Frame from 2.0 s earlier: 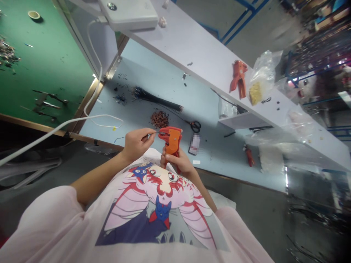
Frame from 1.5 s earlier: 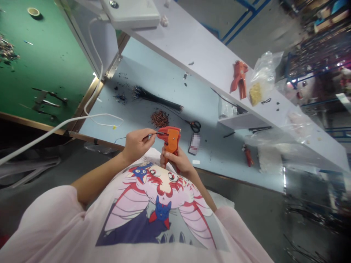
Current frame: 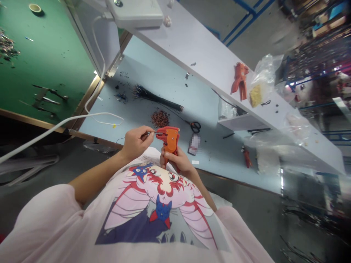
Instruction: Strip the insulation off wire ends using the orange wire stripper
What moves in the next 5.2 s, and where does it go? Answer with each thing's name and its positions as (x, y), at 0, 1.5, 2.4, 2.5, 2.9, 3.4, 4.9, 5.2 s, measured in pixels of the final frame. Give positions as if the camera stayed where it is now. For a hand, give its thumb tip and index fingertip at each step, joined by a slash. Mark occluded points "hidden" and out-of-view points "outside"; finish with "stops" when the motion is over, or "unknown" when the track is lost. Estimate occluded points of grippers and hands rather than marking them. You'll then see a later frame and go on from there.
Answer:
orange wire stripper: (171, 142) (165, 140) (167, 140) (167, 140) (167, 139) (165, 138) (169, 115) hidden
thin black wire: (141, 136) (141, 137) (141, 137) (141, 137) (140, 137) (135, 140) (138, 130) (136, 132)
left hand: (153, 134)/(154, 134) (153, 135)/(154, 136) (152, 135)/(153, 137) (152, 136)/(153, 137) (152, 136)/(153, 136) (144, 136)/(146, 136) (148, 126)/(149, 128) (148, 130)/(149, 131)
right hand: (164, 154)/(163, 154) (163, 150)/(165, 158) (162, 150)/(165, 160) (161, 150)/(165, 160) (162, 149)/(165, 160) (164, 146)/(162, 155) (167, 152)/(162, 140) (169, 151)/(158, 143)

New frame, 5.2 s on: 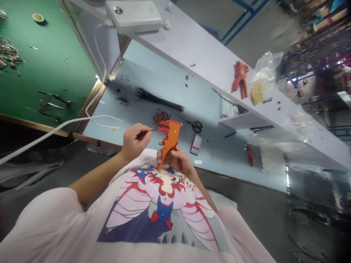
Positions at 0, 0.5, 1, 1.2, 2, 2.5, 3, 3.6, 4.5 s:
orange wire stripper: hidden (152, 142) (148, 138) (152, 138) (142, 133) (148, 141) (144, 142) stops
thin black wire: (139, 134) (139, 135) (138, 135) (139, 135) (136, 134) (134, 133) (126, 132) (135, 141) (115, 139)
left hand: (150, 132)/(151, 132) (148, 133)/(151, 134) (147, 133)/(149, 134) (147, 132)/(150, 133) (147, 131)/(148, 131) (145, 129)/(148, 129) (148, 134)/(151, 132) (152, 143)/(154, 143) (125, 137)/(126, 138)
right hand: (172, 152)/(161, 144) (167, 156)/(157, 152) (165, 153)/(158, 153) (164, 153)/(159, 155) (173, 149)/(159, 149) (160, 149)/(161, 141) (157, 141)/(157, 136) (160, 144)/(156, 145) (181, 138)/(177, 138)

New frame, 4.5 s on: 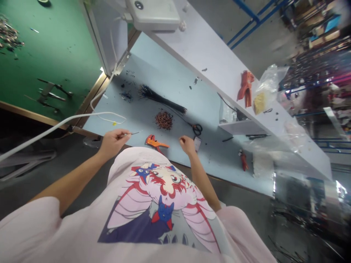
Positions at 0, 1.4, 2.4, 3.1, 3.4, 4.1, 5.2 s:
orange wire stripper: (155, 143) (155, 144) (172, 132) (177, 137) (177, 138) (178, 142) (175, 136)
thin black wire: (120, 137) (138, 135) (144, 133) (147, 136) (148, 140) (149, 144) hidden
left hand: (130, 136)/(130, 136) (146, 135)/(146, 134) (152, 133)/(153, 132) (158, 135)/(161, 135) (159, 137)/(165, 138) (160, 140)/(167, 139) unknown
right hand: (182, 140)/(178, 139) (157, 151)/(161, 143) (174, 139)/(159, 141) (176, 145)/(165, 149) (177, 147)/(166, 151) (177, 149)/(170, 154) (171, 136)/(168, 139)

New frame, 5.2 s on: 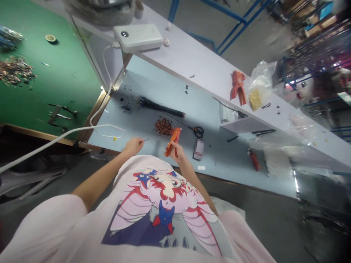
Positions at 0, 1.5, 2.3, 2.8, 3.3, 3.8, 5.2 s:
orange wire stripper: (173, 141) (165, 135) (171, 149) (172, 151) (173, 149) (171, 148) (173, 151)
thin black wire: hidden (143, 144) (144, 149) (141, 148) (149, 147) (150, 142) (149, 140)
right hand: (171, 141)/(168, 145) (160, 140)/(160, 137) (168, 157)/(164, 152) (170, 160)/(165, 154) (169, 158)/(165, 152) (167, 157)/(169, 145) (172, 164)/(163, 153)

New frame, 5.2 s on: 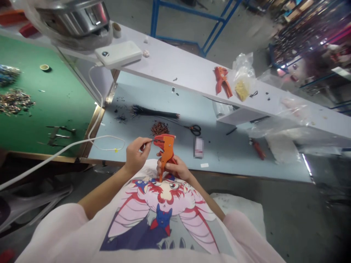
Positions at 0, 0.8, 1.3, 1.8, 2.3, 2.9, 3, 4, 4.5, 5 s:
right hand: (167, 166)/(159, 156) (165, 164)/(158, 156) (162, 162)/(160, 159) (163, 161)/(164, 162) (167, 165)/(161, 159) (166, 163)/(160, 159) (166, 164)/(160, 159) (163, 161)/(161, 162) (164, 159)/(166, 163) (170, 163)/(163, 160)

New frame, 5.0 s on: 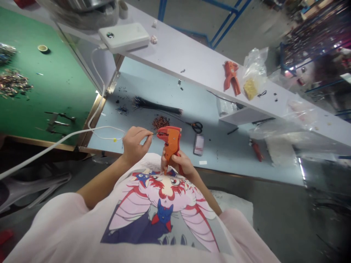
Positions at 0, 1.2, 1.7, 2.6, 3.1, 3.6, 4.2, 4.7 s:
orange wire stripper: (172, 145) (178, 133) (193, 133) (173, 137) (173, 138) (178, 136) (170, 146) (170, 145)
thin black wire: (140, 138) (145, 142) (126, 134) (136, 138) (141, 140) (142, 142) (139, 137) (143, 139)
left hand: (151, 135)/(152, 136) (156, 143)/(158, 143) (139, 134)/(140, 135) (149, 133)/(148, 135) (151, 138)/(152, 139) (151, 141)/(153, 142) (150, 134)/(151, 135) (152, 137)/(153, 136)
right hand: (172, 157)/(164, 154) (166, 144)/(169, 139) (180, 145)/(182, 142) (168, 150)/(166, 143) (166, 152)/(164, 146) (168, 148)/(170, 140) (169, 161)/(162, 154) (169, 160)/(162, 155)

